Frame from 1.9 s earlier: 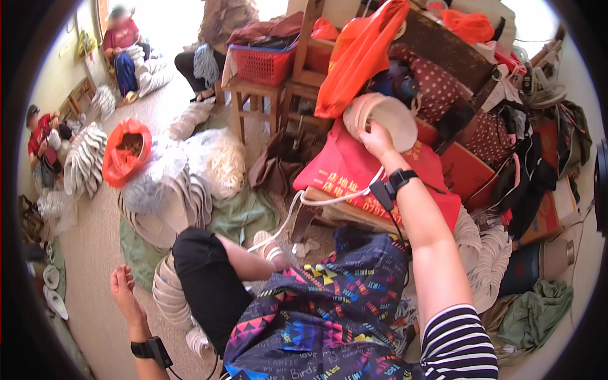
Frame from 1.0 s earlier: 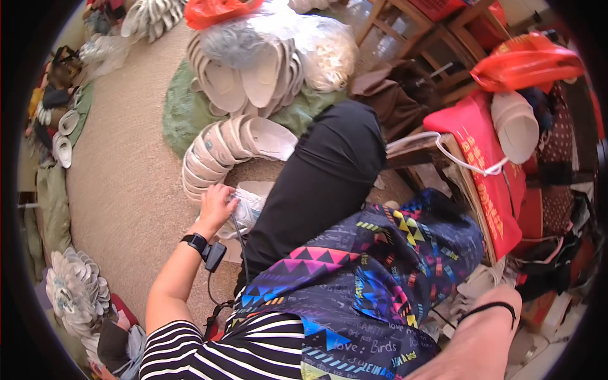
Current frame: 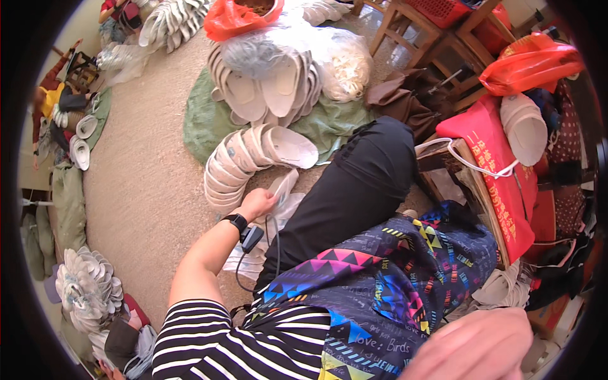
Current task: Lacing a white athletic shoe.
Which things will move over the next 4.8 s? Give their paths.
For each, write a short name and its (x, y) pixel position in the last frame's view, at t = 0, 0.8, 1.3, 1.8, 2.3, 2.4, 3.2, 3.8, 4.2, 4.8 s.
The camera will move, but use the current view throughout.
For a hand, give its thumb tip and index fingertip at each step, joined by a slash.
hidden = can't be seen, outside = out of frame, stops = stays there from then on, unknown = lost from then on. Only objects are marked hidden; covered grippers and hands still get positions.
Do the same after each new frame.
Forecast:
white athletic shoe: (281, 192) (336, 63) (556, 241) (488, 279) (495, 251) (489, 251) (459, 245) stops
gray-blue shoelace: hidden hidden hidden hidden hidden hidden hidden hidden (492, 297) (488, 262)
left hand: (277, 198)/(272, 203) (286, 57)/(295, 66) (511, 162)/(498, 162) (479, 205)/(469, 221) (498, 242)/(497, 193) (487, 243)/(494, 191) (460, 225)/(467, 190) (465, 233)/(471, 198) (489, 255)/(496, 241) (465, 253)/(459, 259)

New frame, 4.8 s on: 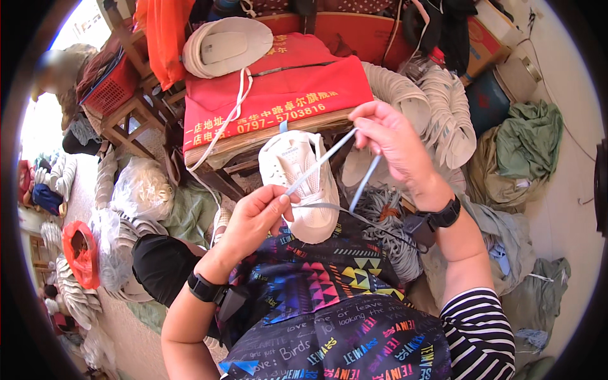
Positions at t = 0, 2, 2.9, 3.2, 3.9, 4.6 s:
gray-blue shoelace: (318, 164) (320, 191) (324, 185) (312, 187) (311, 189) (321, 188)
left hand: (286, 197)/(297, 201) (301, 210)/(305, 193) (296, 207)/(305, 194) (295, 203)/(305, 194) (301, 195)/(301, 186) (306, 195)/(291, 206)
right hand: (358, 119)/(350, 118) (325, 186)/(327, 182) (322, 185)/(326, 182) (314, 189)/(320, 185) (315, 190)/(320, 183) (334, 191)/(338, 185)

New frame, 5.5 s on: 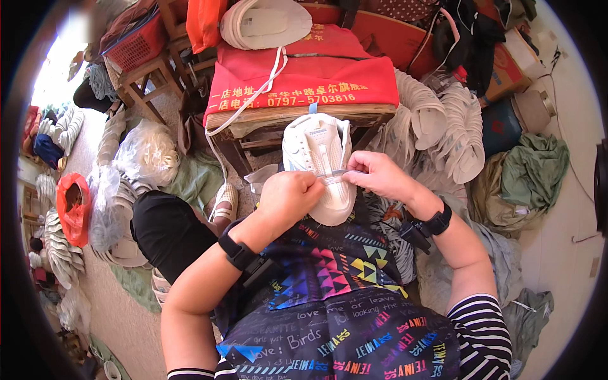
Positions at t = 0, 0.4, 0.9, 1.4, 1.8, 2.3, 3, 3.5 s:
gray-blue shoelace: (333, 175) (337, 172) (316, 178) (333, 180) (318, 177) (318, 178) (324, 176) (325, 177)
left hand: (323, 180)/(310, 188) (313, 177)/(314, 174) (74, 239)/(75, 240) (112, 248)/(113, 243) (77, 266)/(76, 264) (68, 252)/(63, 243) (221, 165)/(225, 169) (298, 171)/(297, 173)
right hand: (346, 177)/(352, 176) (343, 177)/(350, 174) (361, 193)/(360, 194) (410, 190)/(405, 191) (481, 145)/(478, 141) (509, 177)/(509, 173) (397, 157)/(388, 145) (352, 172)/(352, 170)

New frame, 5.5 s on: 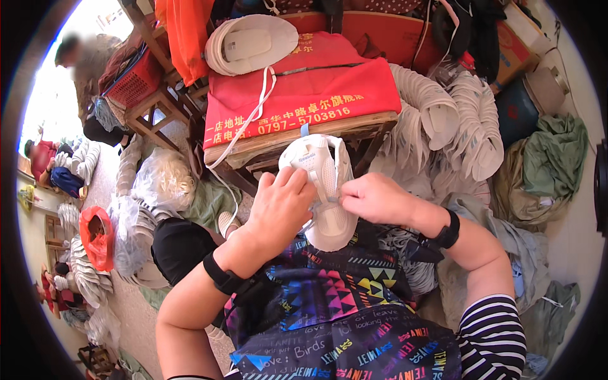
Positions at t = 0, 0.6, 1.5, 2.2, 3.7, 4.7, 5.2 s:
white athletic shoe: (321, 190) (322, 191) (319, 189) (324, 191) (306, 200) (311, 194) (310, 195)
gray-blue shoelace: (329, 201) (327, 200) (321, 197) (329, 197) (324, 194) (317, 193) (307, 194)
left hand: (305, 217)/(309, 198) (308, 214)/(303, 205) (310, 181)/(304, 187) (318, 184)/(317, 182) (319, 177)/(317, 175) (308, 187)/(305, 181) (290, 170)/(298, 167)
right hand: (344, 200)/(353, 201) (346, 202)/(345, 184) (348, 200)/(337, 185) (341, 192)/(347, 185) (326, 174)/(328, 176) (316, 191)/(317, 179) (320, 179)/(312, 172)

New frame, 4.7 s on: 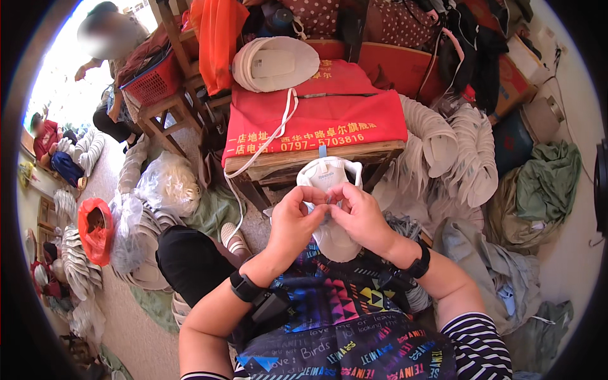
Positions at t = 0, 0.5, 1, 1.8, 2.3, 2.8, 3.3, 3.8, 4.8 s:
gray-blue shoelace: (331, 209) (324, 209) (385, 219) (333, 219) (335, 209) (325, 200) (316, 203) (337, 210) (337, 212)
left hand: (323, 203)/(321, 198) (310, 186)/(316, 184) (365, 230)/(370, 243) (284, 190)/(295, 207) (282, 101)/(299, 124) (246, 48)/(275, 69) (193, 72)/(226, 79) (150, 163)/(154, 161) (122, 207)/(125, 198)
right hand: (330, 207)/(331, 196) (338, 196)/(331, 189) outside (367, 229)/(373, 230) (363, 244)/(362, 235) (349, 236)/(350, 227) (342, 223)/(346, 213) (409, 125)/(405, 131) (478, 173)/(478, 177)

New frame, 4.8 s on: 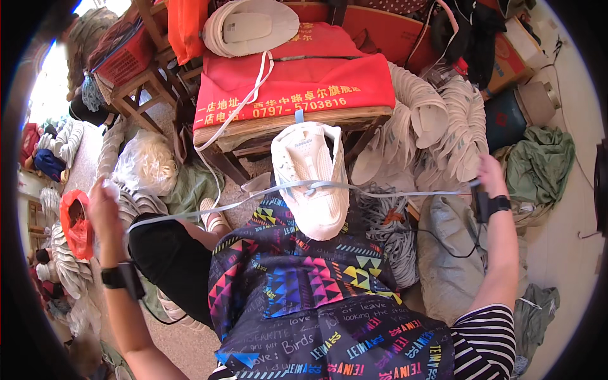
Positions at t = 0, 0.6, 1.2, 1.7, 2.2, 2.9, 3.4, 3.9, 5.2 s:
white athletic shoe: (311, 180) (311, 180) (309, 180) (309, 180) (313, 178) (310, 182) (312, 185) (312, 185) (308, 195)
gray-blue shoelace: (315, 184) (321, 186) (319, 187) (314, 191) (311, 189) (311, 192) (303, 192) (363, 199) (281, 211)
left hand: (100, 197)/(102, 187) (290, 185)/(295, 193) (293, 194)/(292, 203) (291, 192)/(295, 171) (299, 187)/(291, 183) (300, 159)/(306, 159) (299, 156)/(292, 137) (360, 222)/(344, 246) (276, 82)/(286, 152)
right hand: (472, 146)/(472, 149) (348, 174)/(350, 176) (344, 179)/(347, 184) (340, 189)/(341, 179) (331, 183)/(334, 173) (325, 163)/(325, 167) (306, 158)/(305, 158) unknown

